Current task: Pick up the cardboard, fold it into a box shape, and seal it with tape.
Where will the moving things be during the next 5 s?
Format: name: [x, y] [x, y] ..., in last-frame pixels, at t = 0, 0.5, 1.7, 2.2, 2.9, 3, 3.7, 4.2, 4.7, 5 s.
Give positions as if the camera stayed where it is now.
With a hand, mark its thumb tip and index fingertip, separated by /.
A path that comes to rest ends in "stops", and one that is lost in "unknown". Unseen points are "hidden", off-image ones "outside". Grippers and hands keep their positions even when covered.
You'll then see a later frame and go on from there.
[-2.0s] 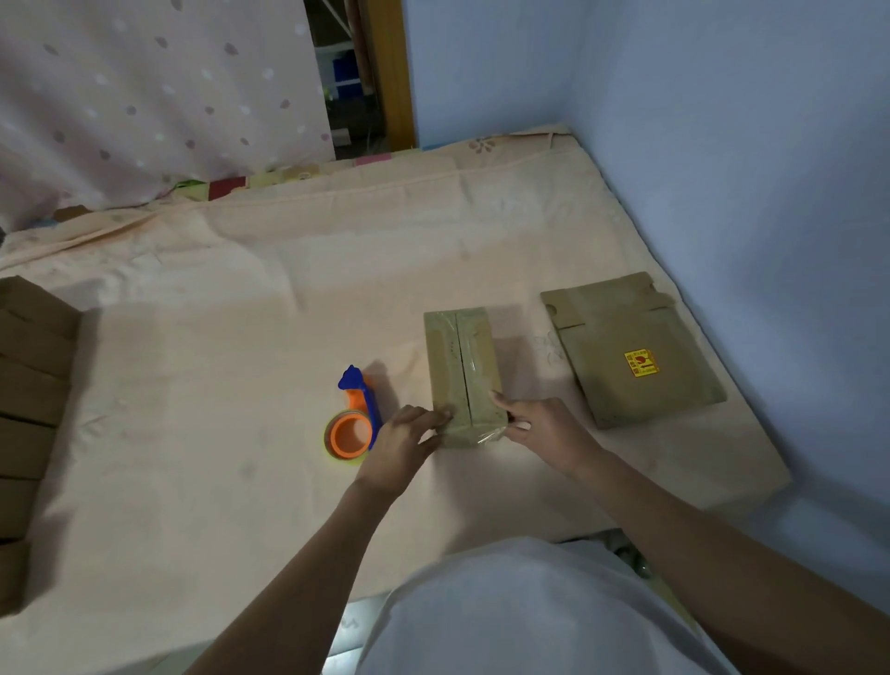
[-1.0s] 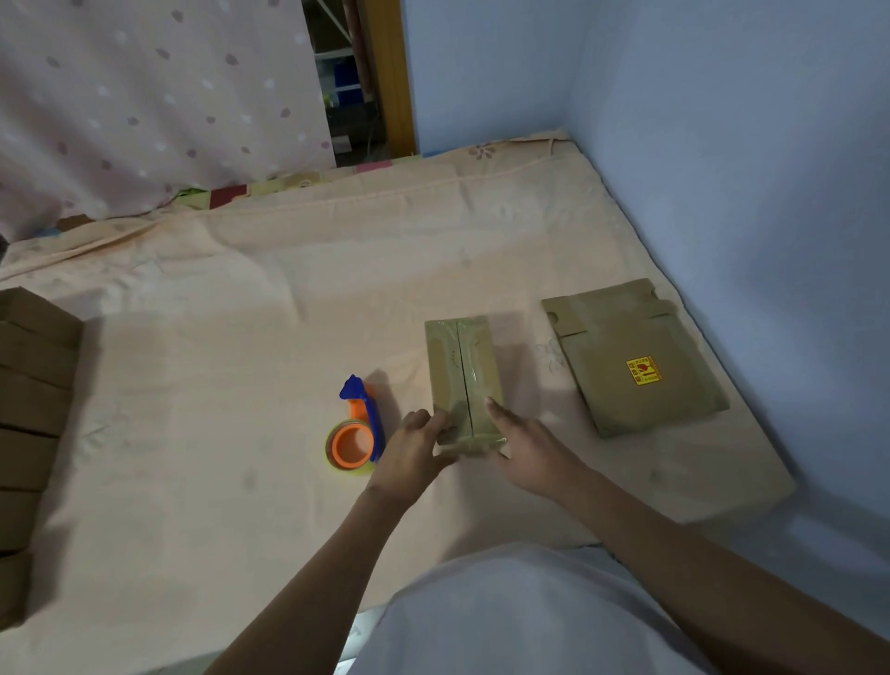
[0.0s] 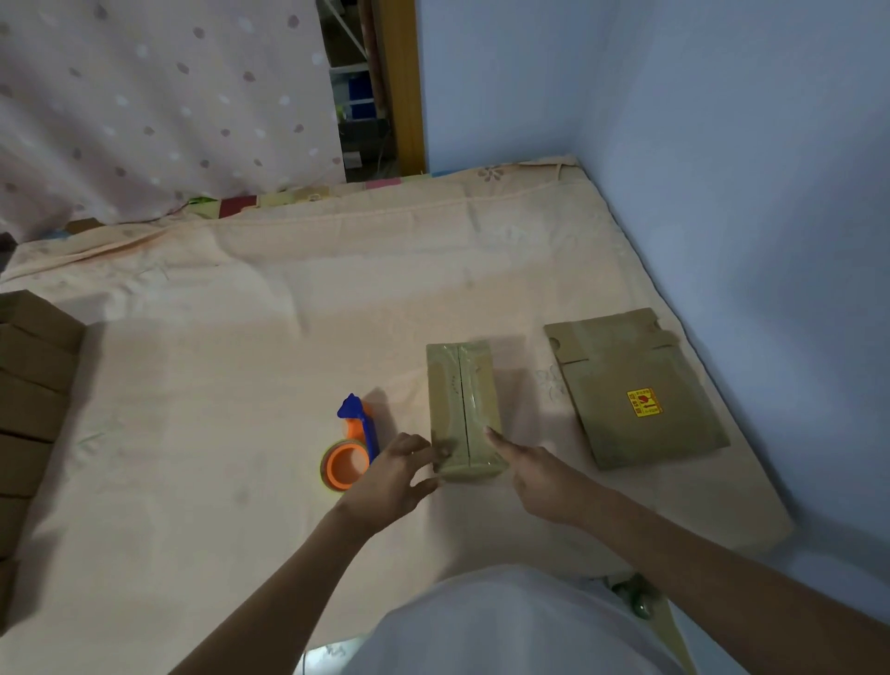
brown cardboard box: [464, 409] [466, 408] [482, 445] [494, 439] [489, 450] [489, 441] [430, 411] [252, 495] [86, 507] [72, 439]
left hand: [442, 478]/[446, 450] [412, 411]/[407, 389] [459, 424]/[444, 405] [457, 413]/[439, 381] [440, 413]/[436, 422] [442, 405]/[439, 422] [338, 426]/[355, 430] [46, 611]/[102, 590] outside outside
right hand: [517, 467]/[487, 419] [516, 411]/[526, 393] [472, 424]/[490, 415] [499, 388]/[507, 406] [531, 444]/[563, 419] [539, 432]/[547, 414] [502, 374]/[492, 378] [275, 469]/[288, 474] outside outside

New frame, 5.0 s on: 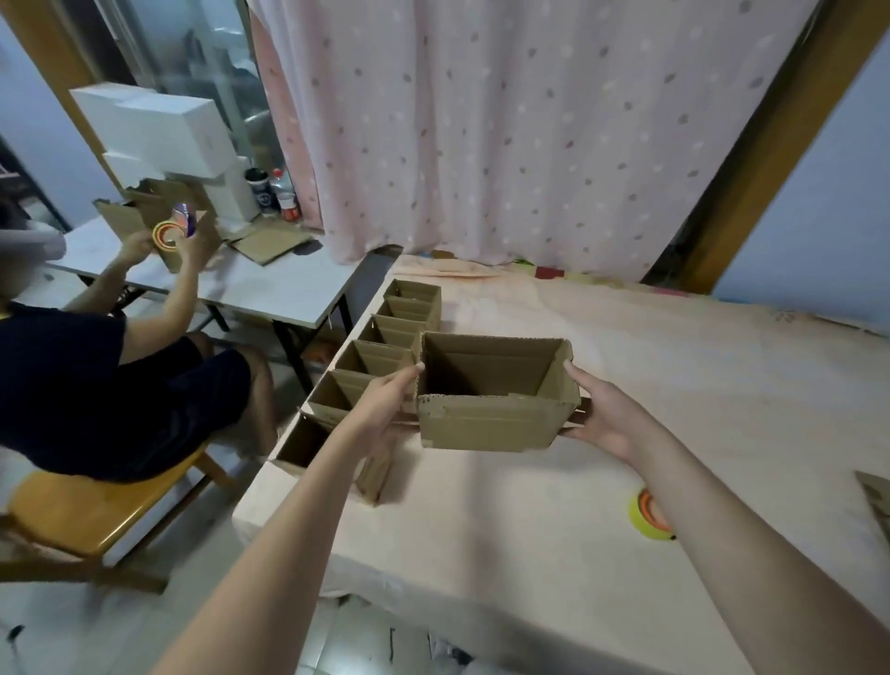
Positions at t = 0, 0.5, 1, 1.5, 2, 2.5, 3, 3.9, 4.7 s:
brown cardboard box: [495, 392] [498, 330] [488, 311] [482, 314] stops
left hand: [426, 359]/[427, 372] [447, 283]/[442, 300] [444, 272]/[448, 279] [445, 274]/[444, 283] [580, 298]/[578, 290] [818, 373]/[800, 357] outside outside outside
right hand: [559, 364]/[538, 377] [548, 296]/[533, 307] [525, 275]/[516, 289] [524, 277]/[534, 283] [599, 298]/[617, 302] [863, 383]/[876, 395] outside outside outside

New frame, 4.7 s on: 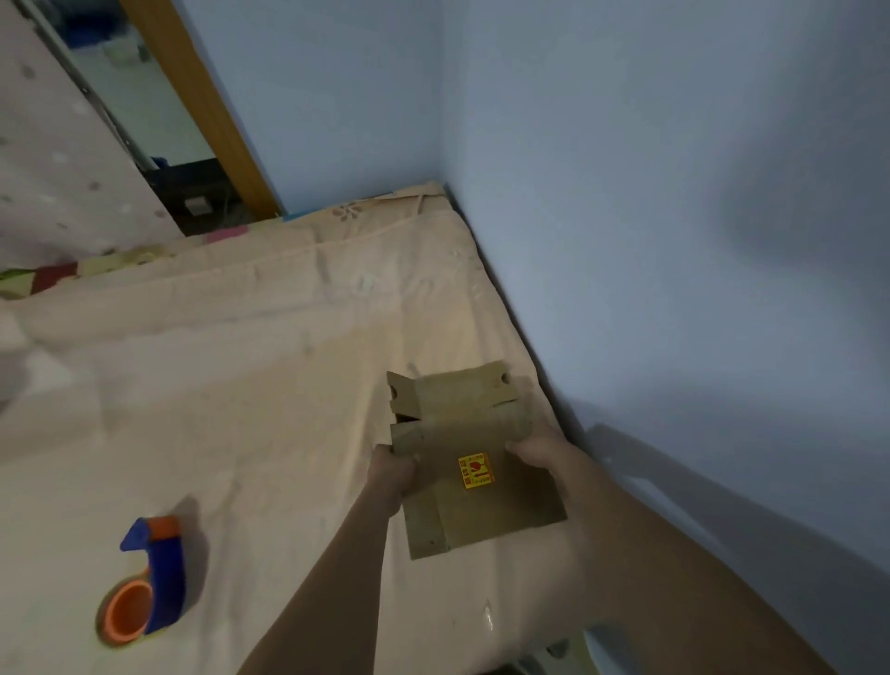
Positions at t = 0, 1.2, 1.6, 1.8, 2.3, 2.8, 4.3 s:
cardboard box with yellow sticker: [473, 459] [292, 519] [277, 525] [275, 524] [225, 546] [200, 572] [234, 583]
left hand: [416, 459]/[401, 453] [220, 484]/[199, 492] [193, 531]/[190, 524] [187, 521]/[182, 511] [115, 502]/[195, 491] [125, 542]/[137, 502] [166, 545]/[173, 533]
right hand: [506, 442]/[520, 440] [349, 464]/[347, 424] [365, 491]/[405, 444] [362, 490]/[374, 459] [334, 468]/[330, 454] [296, 501]/[306, 463] [312, 502]/[306, 483]

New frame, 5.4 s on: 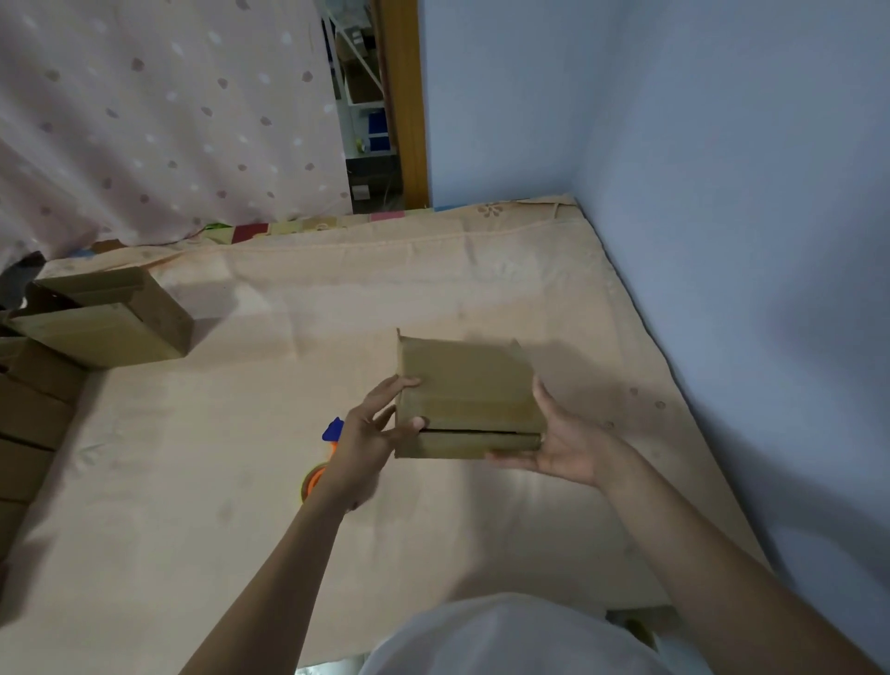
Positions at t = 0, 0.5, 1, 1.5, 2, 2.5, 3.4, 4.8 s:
cardboard box with yellow sticker: [469, 398] [457, 393] [452, 386] [464, 428] [463, 422] [469, 432] stops
blue and orange tape dispenser: [324, 463] [324, 463] [324, 463] [324, 463] [324, 463] [324, 463] [324, 463] [421, 398]
left hand: [425, 419]/[420, 382] [438, 398]/[409, 370] [447, 430]/[408, 376] [434, 467]/[426, 441] [391, 463]/[409, 416] [413, 442]/[406, 412] [418, 409]/[409, 410] [404, 438]/[392, 410]
right hand: [527, 375]/[501, 398] [510, 399]/[515, 387] [530, 409]/[510, 410] [548, 424]/[545, 423] [493, 426]/[500, 391] [516, 422]/[531, 389] [488, 425]/[509, 391] [504, 390]/[492, 389]

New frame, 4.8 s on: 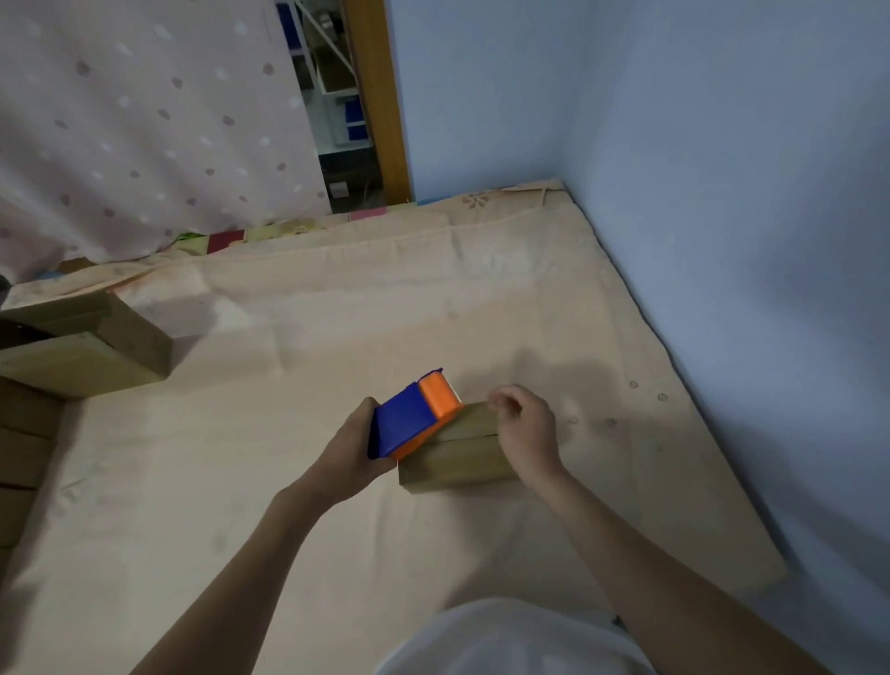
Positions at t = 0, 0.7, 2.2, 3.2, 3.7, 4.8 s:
blue and orange tape dispenser: [413, 416] [426, 427] [448, 436] [371, 449] [369, 445] [358, 456]
left hand: [398, 460]/[383, 432] [400, 453]/[423, 389] [426, 449]/[455, 397] [336, 462]/[378, 410] [333, 457]/[378, 407] [330, 456]/[369, 430]
right hand: [500, 401]/[488, 400] [485, 418]/[479, 421] [546, 430]/[542, 425] [507, 430]/[527, 439] [442, 478]/[440, 435] [441, 478]/[440, 441]

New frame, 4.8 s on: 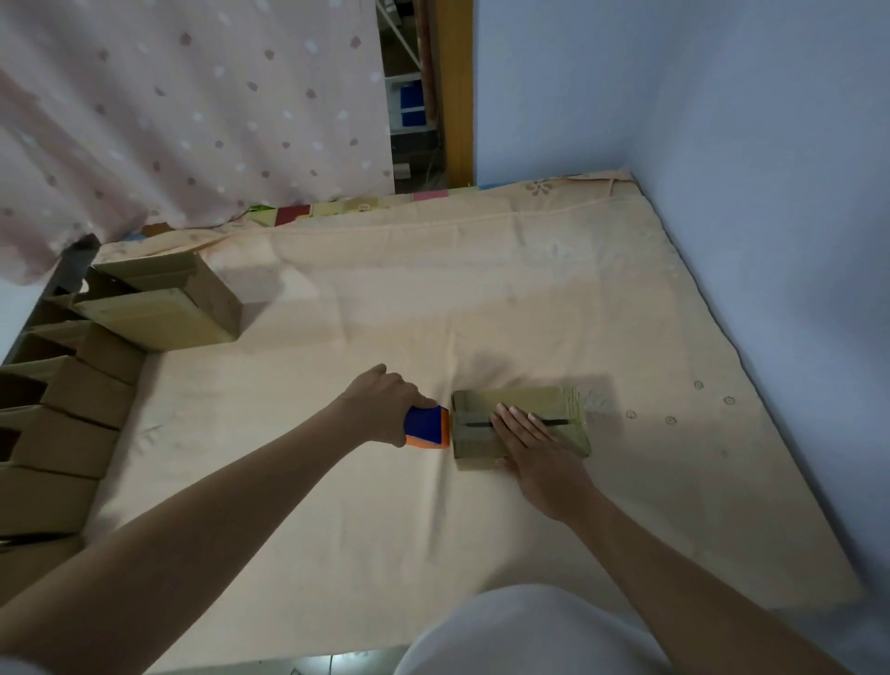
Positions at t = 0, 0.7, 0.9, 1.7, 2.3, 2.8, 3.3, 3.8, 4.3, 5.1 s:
cardboard box with yellow sticker: [519, 427] [516, 426] [514, 441] [520, 427] [520, 421] [521, 422] [522, 406] [508, 406] stops
blue and orange tape dispenser: [423, 426] [396, 437] [398, 435] [395, 444] [395, 444] [395, 444] [395, 444] [395, 444] [395, 444] [409, 411]
left hand: [400, 422]/[435, 401] [395, 478]/[414, 429] [415, 430]/[416, 435] [445, 418]/[447, 422] [473, 398]/[459, 412] [467, 404]/[454, 423] [502, 390]/[487, 382] [498, 418]/[490, 383] [462, 417]/[463, 416] [408, 436]/[384, 419]
right hand: [503, 455]/[501, 420] [506, 446]/[519, 387] [542, 403]/[563, 363] [569, 398]/[564, 392] [561, 409]/[562, 404] [533, 389]/[533, 366] [546, 399]/[546, 419] [518, 427]/[517, 417] [523, 415]/[521, 408] [532, 401]/[555, 373]

